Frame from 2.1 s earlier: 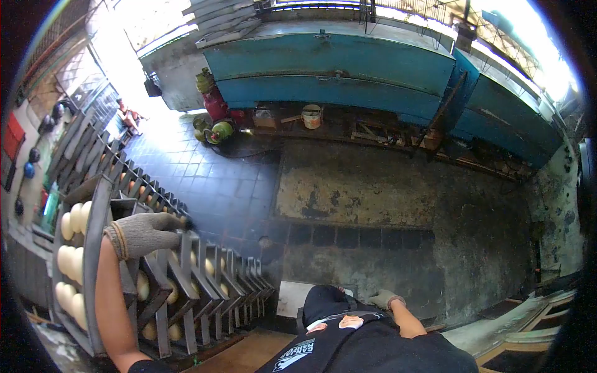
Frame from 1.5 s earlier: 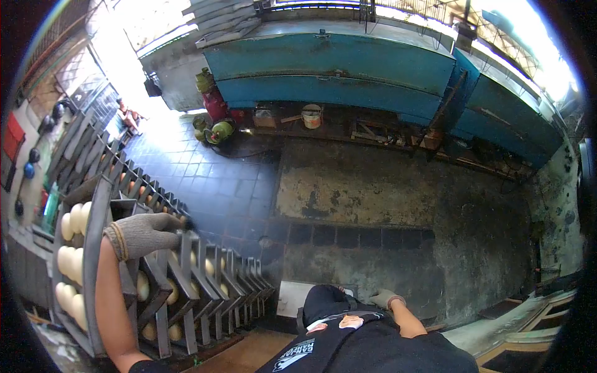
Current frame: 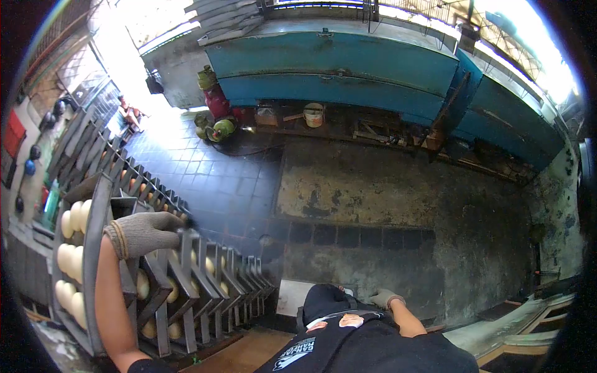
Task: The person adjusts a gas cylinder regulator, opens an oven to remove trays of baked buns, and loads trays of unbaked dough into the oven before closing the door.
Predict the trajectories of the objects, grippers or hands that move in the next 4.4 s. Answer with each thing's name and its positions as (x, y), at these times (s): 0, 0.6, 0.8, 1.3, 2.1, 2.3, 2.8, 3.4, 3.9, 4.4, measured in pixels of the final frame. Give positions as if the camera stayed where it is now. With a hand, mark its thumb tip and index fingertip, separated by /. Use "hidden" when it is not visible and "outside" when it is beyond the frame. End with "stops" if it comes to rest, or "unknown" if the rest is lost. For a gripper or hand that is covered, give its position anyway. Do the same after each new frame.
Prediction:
left hand: (175, 241)/(178, 226) (176, 242)/(176, 226) (177, 243)/(177, 228) (176, 244)/(177, 229) (174, 244)/(177, 229) (174, 244)/(175, 227) (172, 242)/(175, 225) (164, 220)/(160, 210) (236, 241)/(239, 235) (260, 231)/(260, 235)
right hand: (369, 301)/(374, 298) (369, 300)/(374, 297) (369, 300)/(374, 297) (369, 300)/(374, 295) (368, 300)/(374, 293) (368, 300)/(373, 295) (367, 301)/(372, 296) (360, 289)/(363, 286) (350, 240)/(356, 239) (314, 106)/(317, 106)

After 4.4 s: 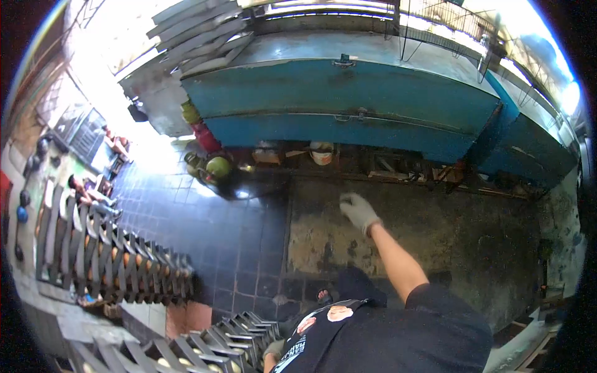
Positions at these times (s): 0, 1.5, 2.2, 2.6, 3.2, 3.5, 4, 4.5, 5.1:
upper blue oven door: (343, 90) (327, 105) (342, 89) (343, 93) (346, 113) stops
lower blue oven door: (340, 131) (340, 131) (340, 131) (340, 131) (340, 131) (341, 125) (318, 127) (308, 153) (369, 159)
left hand: (284, 337)/(283, 337) (270, 205)/(270, 210) (278, 215)/(279, 218) (277, 221)/(278, 224) (284, 223)/(283, 220) (281, 227)/(279, 227) (260, 155)/(252, 156) (276, 126)/(275, 122) (264, 161)/(265, 161)
right hand: (343, 206)/(345, 198) (338, 103)/(339, 95) (338, 54)/(341, 44) (337, 51)/(337, 44) (350, 134)/(352, 130) (351, 116)/(351, 116) (333, 116)/(329, 118) (313, 145)/(308, 146) (316, 153)/(311, 156)

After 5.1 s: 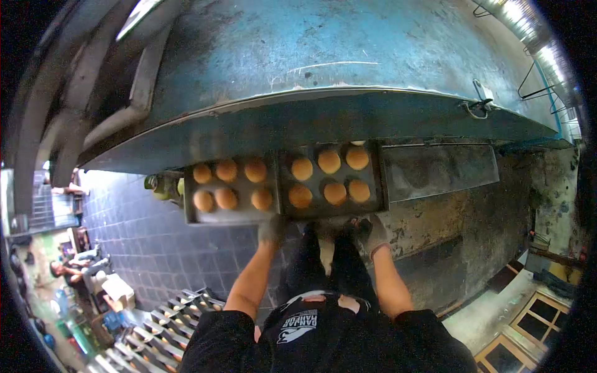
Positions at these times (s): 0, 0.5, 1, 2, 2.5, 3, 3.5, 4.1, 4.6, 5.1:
upper blue oven door: (373, 116) (373, 116) (373, 116) (373, 116) (373, 116) (373, 116) (432, 151) (322, 204) (343, 205) (343, 205)
metal tray of baked buns: (230, 185) (230, 189) (226, 191) (226, 191) (226, 191) (226, 191) (226, 191) hidden hidden (229, 253)
metal tray of baked buns: (331, 173) (330, 177) (329, 178) (329, 178) (329, 178) (329, 178) (329, 178) hidden hidden (342, 236)
metal tray of baked buns: hidden hidden hidden (484, 154) (488, 171) (485, 172) (485, 172) hidden hidden hidden
left hand: (284, 220)/(284, 215) (294, 242)/(290, 239) (306, 261)/(298, 248) (414, 295)/(401, 295) (413, 331)/(403, 330) (377, 330)/(369, 326) (346, 326)/(341, 322) (255, 255)/(249, 245) (234, 234)/(238, 229) (237, 293)/(242, 292)
right hand: (374, 215)/(363, 212) (373, 239)/(371, 238) (442, 177)/(444, 170) (461, 179)/(459, 175) (460, 211)/(460, 208) (450, 168)/(443, 157) (495, 111)/(480, 113) (439, 223)/(427, 217) (367, 214)/(361, 210) (368, 275)/(365, 267)

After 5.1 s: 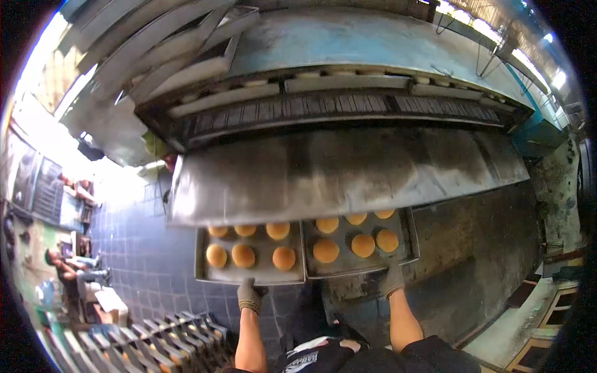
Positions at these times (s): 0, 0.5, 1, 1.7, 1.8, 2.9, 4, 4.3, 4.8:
metal tray of baked buns: (248, 238) (243, 302) (229, 184) (233, 127) (235, 125) hidden (237, 101) stops
metal tray of baked buns: (357, 228) (380, 287) (369, 174) (347, 117) (344, 112) hidden (345, 90) stops
metal tray of pale dough balls: (224, 95) (224, 95) (224, 95) hidden hidden (215, 117) (253, 242) (260, 190) (271, 130)
metal tray of pale dough balls: (345, 80) (345, 80) (345, 80) hidden hidden (358, 108) (361, 234) (352, 187) (340, 135)
left hand: (252, 278)/(257, 279) (255, 364)/(259, 359) (225, 247)/(232, 243) (231, 140)/(238, 140) (238, 126)/(240, 126) (219, 164)/(221, 158) (255, 275)/(259, 263) (256, 216)/(263, 211) (266, 214)/(270, 214)
right hand: (386, 260)/(382, 257) (405, 343)/(400, 336) (413, 228)/(402, 223) (380, 122)/(372, 120) (369, 104)/(363, 104) (396, 146)/(387, 143) (387, 258)/(378, 253) (377, 210)/(371, 207) (384, 221)/(387, 216)

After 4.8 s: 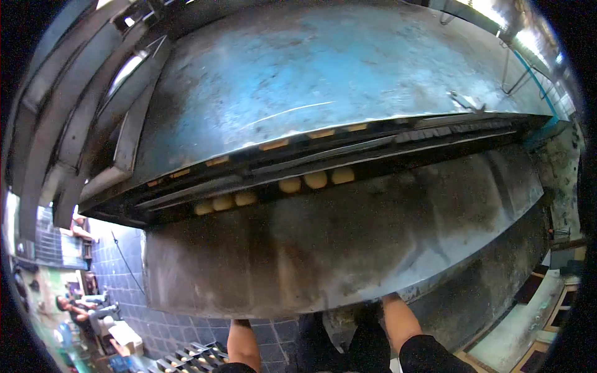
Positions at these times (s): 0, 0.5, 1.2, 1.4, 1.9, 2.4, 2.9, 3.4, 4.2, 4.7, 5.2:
metal tray of baked buns: hidden hidden hidden hidden (500, 242) (532, 302) (553, 236) (522, 151) hidden hidden (548, 173)
metal tray of baked buns: hidden hidden hidden hidden (514, 222) (536, 268) (558, 209) (542, 144) hidden hidden (558, 160)
metal tray of pale dough balls: (224, 202) (237, 200) (257, 196) (257, 196) (257, 196) (257, 196) (257, 196) (257, 196) (257, 196) hidden hidden
metal tray of pale dough balls: (317, 180) (326, 179) (338, 177) (338, 177) (338, 177) (338, 177) (338, 177) (338, 177) (338, 177) hidden hidden
metal tray of pale dough balls: (456, 104) (456, 104) (456, 104) (456, 104) (456, 104) (456, 104) (456, 104) hidden hidden (499, 153) (503, 304)
metal tray of pale dough balls: (509, 108) (509, 108) (509, 108) (509, 108) (509, 108) (509, 108) (509, 108) hidden hidden (533, 143) (538, 252)
left hand: (242, 282)/(248, 277) (396, 277)/(395, 274) (448, 236)/(439, 236) (446, 240)/(436, 240) (467, 276)/(466, 275) (491, 341)/(491, 336) (507, 273)/(504, 267) (485, 198)/(478, 197) (476, 119)/(466, 108) (508, 213)/(506, 200) (508, 332)/(502, 326)
right hand: (376, 270)/(380, 262) (454, 303)/(450, 299) (501, 206)/(495, 205) (501, 204)/(495, 203) (518, 238)/(512, 236) (537, 295)/(532, 290) (547, 233)/(544, 229) (537, 169)/(532, 166) (521, 107)/(514, 104) (541, 177)/(537, 172) (544, 283)/(540, 279)

